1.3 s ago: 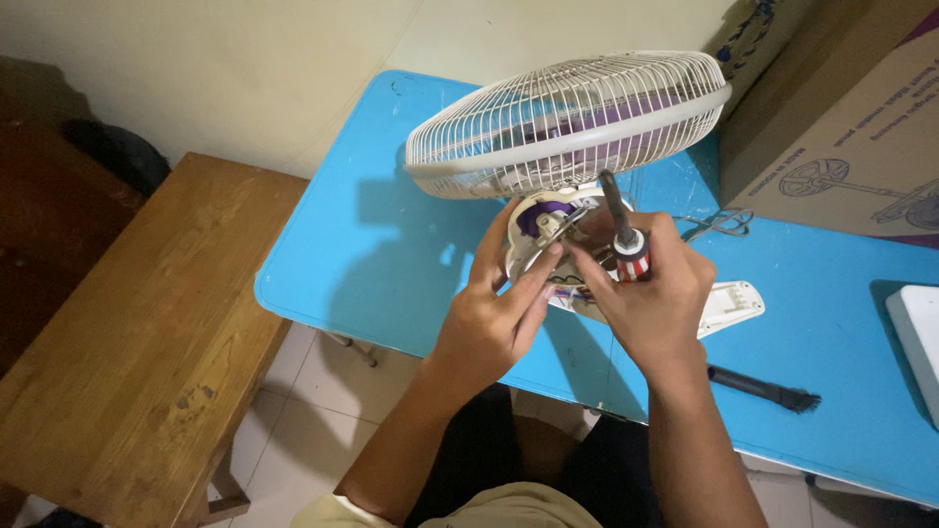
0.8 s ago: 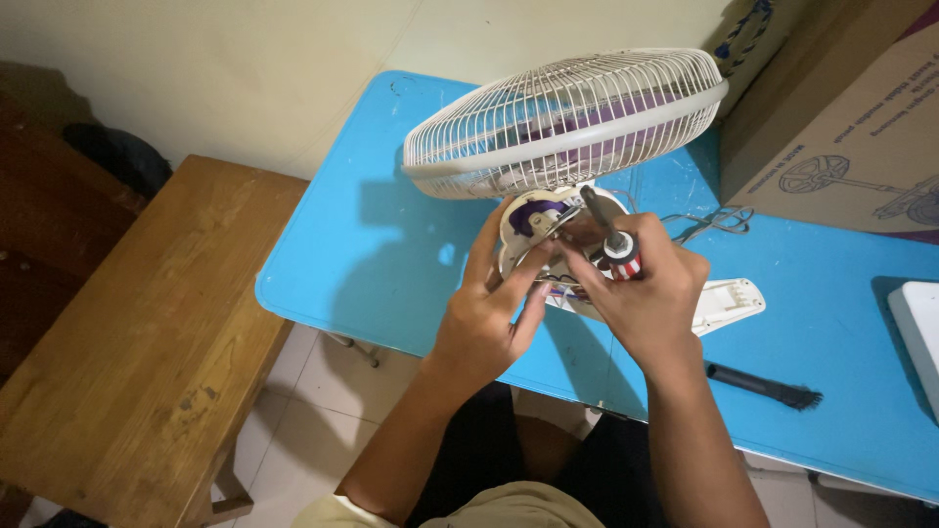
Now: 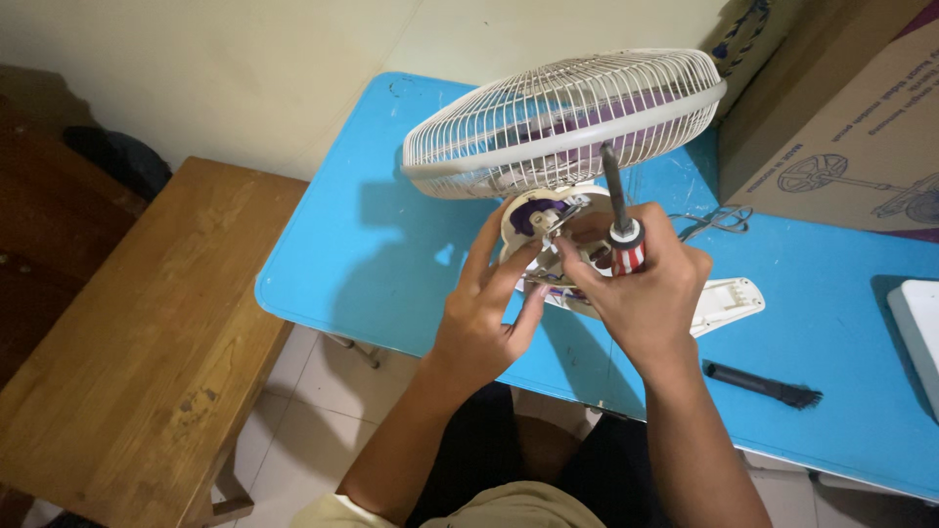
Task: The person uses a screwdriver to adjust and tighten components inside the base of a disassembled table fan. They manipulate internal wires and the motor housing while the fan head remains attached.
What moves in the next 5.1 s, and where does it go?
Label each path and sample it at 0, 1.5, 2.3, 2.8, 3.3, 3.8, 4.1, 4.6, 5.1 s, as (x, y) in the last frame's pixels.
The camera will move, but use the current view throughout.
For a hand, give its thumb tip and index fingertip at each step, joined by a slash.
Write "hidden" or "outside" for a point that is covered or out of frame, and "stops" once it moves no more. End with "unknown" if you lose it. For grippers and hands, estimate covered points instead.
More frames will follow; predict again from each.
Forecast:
screwdriver with red and white striped handle: (625, 232) (635, 230) (626, 238) (626, 239) (620, 237) (597, 239) (592, 239) (605, 239) (618, 232)
left hand: (544, 286)/(538, 238) (546, 290)/(540, 245) (553, 293)/(551, 243) (550, 293)/(550, 245) (553, 295)/(547, 243) (549, 292)/(549, 245) (553, 292)/(550, 244) (556, 293)/(552, 247) (561, 295)/(556, 246)
right hand: (557, 240)/(605, 234) (564, 247)/(609, 239) (563, 243)/(594, 231) (560, 247)/(597, 232) (561, 248)/(593, 232) (564, 249)/(585, 228) (559, 251)/(585, 226) (562, 248)/(596, 233) (558, 241)/(599, 222)

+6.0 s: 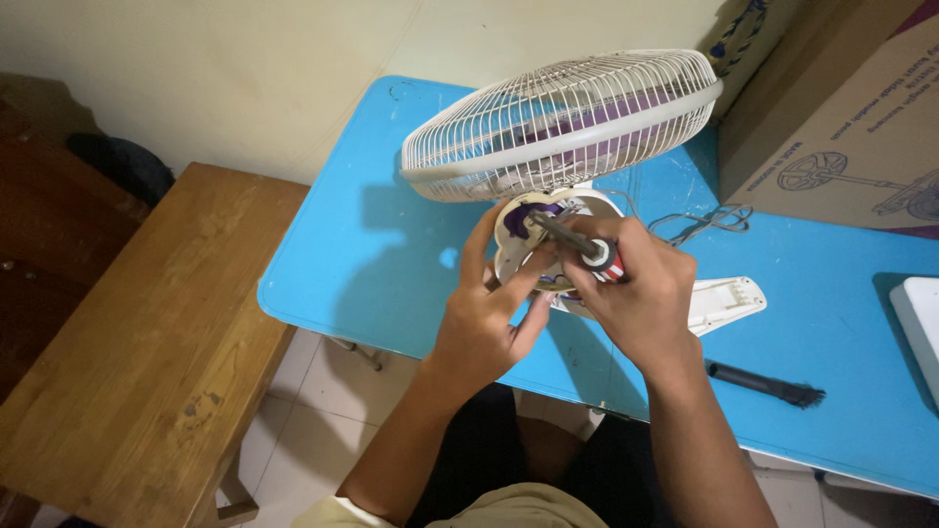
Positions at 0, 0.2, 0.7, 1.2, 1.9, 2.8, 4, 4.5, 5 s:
screwdriver with red and white striped handle: (593, 251) (593, 250) (598, 247) (604, 248) (644, 282) (702, 258) (644, 249) (623, 238) (618, 234)
yellowish fan switch with colored wires: (552, 285) (552, 285) (552, 285) (552, 285) (559, 282) (604, 249) (566, 241) (550, 233) (546, 231)
left hand: (550, 292)/(551, 244) (553, 295)/(553, 242) (533, 290)/(537, 240) (543, 295)/(555, 242) (550, 294)/(559, 241) (555, 293)/(559, 241) (551, 278)/(518, 241) (554, 252)/(483, 199) (550, 247)/(510, 185)
right hand: (559, 248)/(586, 230) (561, 253)/(586, 228) (561, 252)/(590, 225) (565, 248)/(599, 228) (573, 296)/(618, 281) (621, 249)/(658, 250) (586, 244)/(625, 248) (573, 237)/(608, 232) (568, 238)/(606, 234)

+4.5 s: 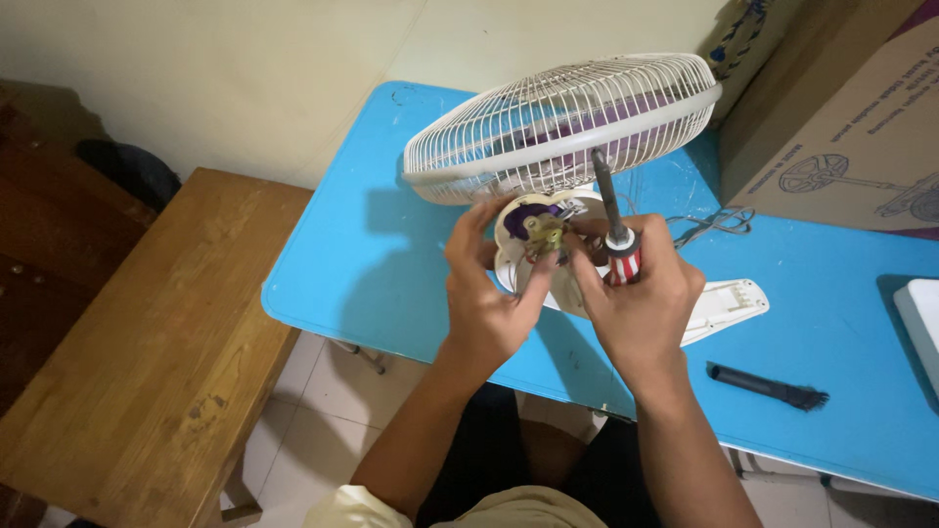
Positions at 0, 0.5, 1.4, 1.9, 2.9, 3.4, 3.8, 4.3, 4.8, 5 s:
left hand: (552, 254)/(481, 201) (548, 249)/(508, 188) (529, 267)/(522, 240) (515, 266)/(514, 242) (505, 246)/(500, 232) (508, 234)/(506, 205) (514, 182)/(512, 169) (488, 206)/(504, 192) (546, 243)/(508, 186) (546, 242)/(511, 186)

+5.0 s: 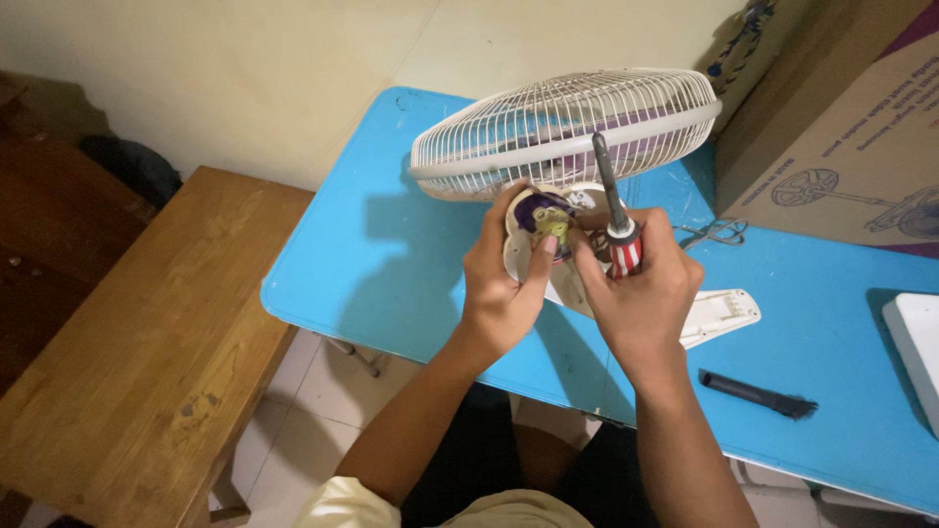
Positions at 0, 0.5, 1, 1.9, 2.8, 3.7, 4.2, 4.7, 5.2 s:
screwdriver with red and white striped handle: (621, 227) (612, 231) (600, 235) (604, 241) (613, 240) (618, 239) (607, 239) stops
right hand: (573, 230)/(611, 220) (573, 239)/(598, 215) (567, 237)/(584, 214) (583, 242)/(590, 220) (585, 244)/(594, 218) (590, 240)/(596, 219) (585, 246)/(592, 220) (586, 240)/(599, 218) (585, 237)/(598, 218)

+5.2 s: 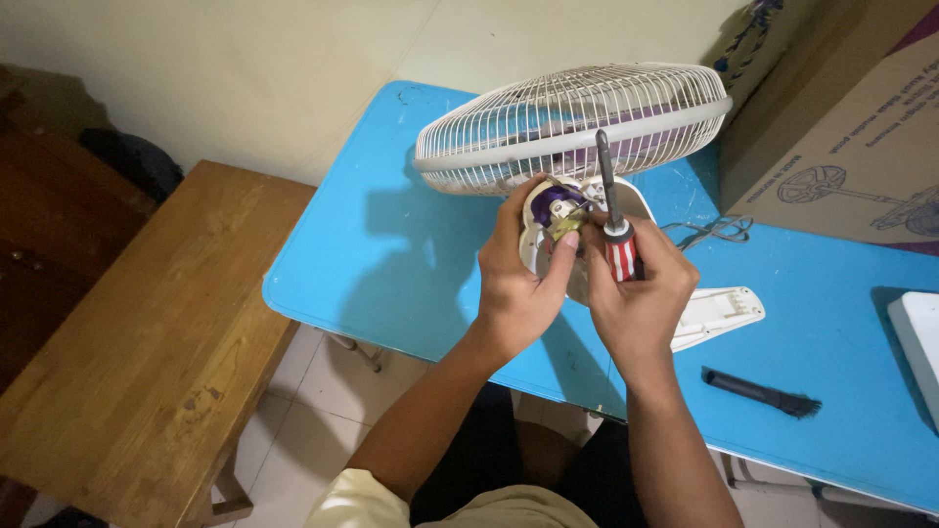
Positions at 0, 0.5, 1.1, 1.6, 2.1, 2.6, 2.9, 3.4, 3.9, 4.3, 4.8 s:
screwdriver with red and white striped handle: (616, 227) (608, 222) (612, 215) (611, 213) (611, 214) (738, 331) (640, 401) (576, 368) (609, 384) (732, 395) (649, 257)
right hand: (590, 232)/(603, 212) (585, 234)/(596, 219) (581, 218)/(601, 230) (582, 220)/(602, 229) (579, 219)/(595, 215) (676, 312)/(682, 316) (616, 398)/(631, 403) (567, 375)/(575, 365) (601, 391)/(604, 378) (656, 378)/(660, 375) (596, 240)/(598, 230)

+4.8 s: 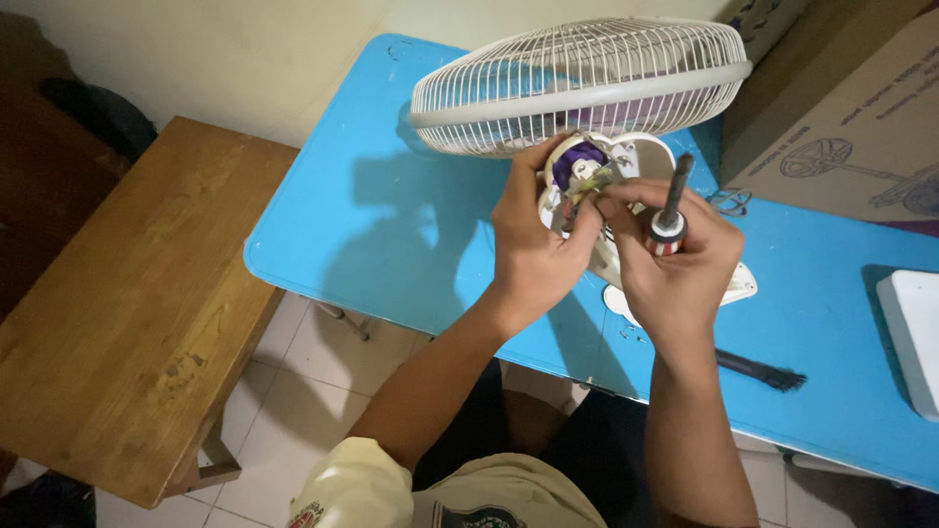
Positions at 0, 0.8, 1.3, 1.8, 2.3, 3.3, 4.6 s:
screwdriver with red and white striped handle: (668, 223) (653, 220) (638, 214) (638, 213) (618, 228) (633, 228) (605, 233)
right hand: (611, 205)/(614, 194) (608, 194)/(615, 182) (602, 187)/(616, 180) (608, 186)/(619, 175) (599, 193)/(612, 185) (598, 193)/(613, 178) (598, 201)/(617, 183)

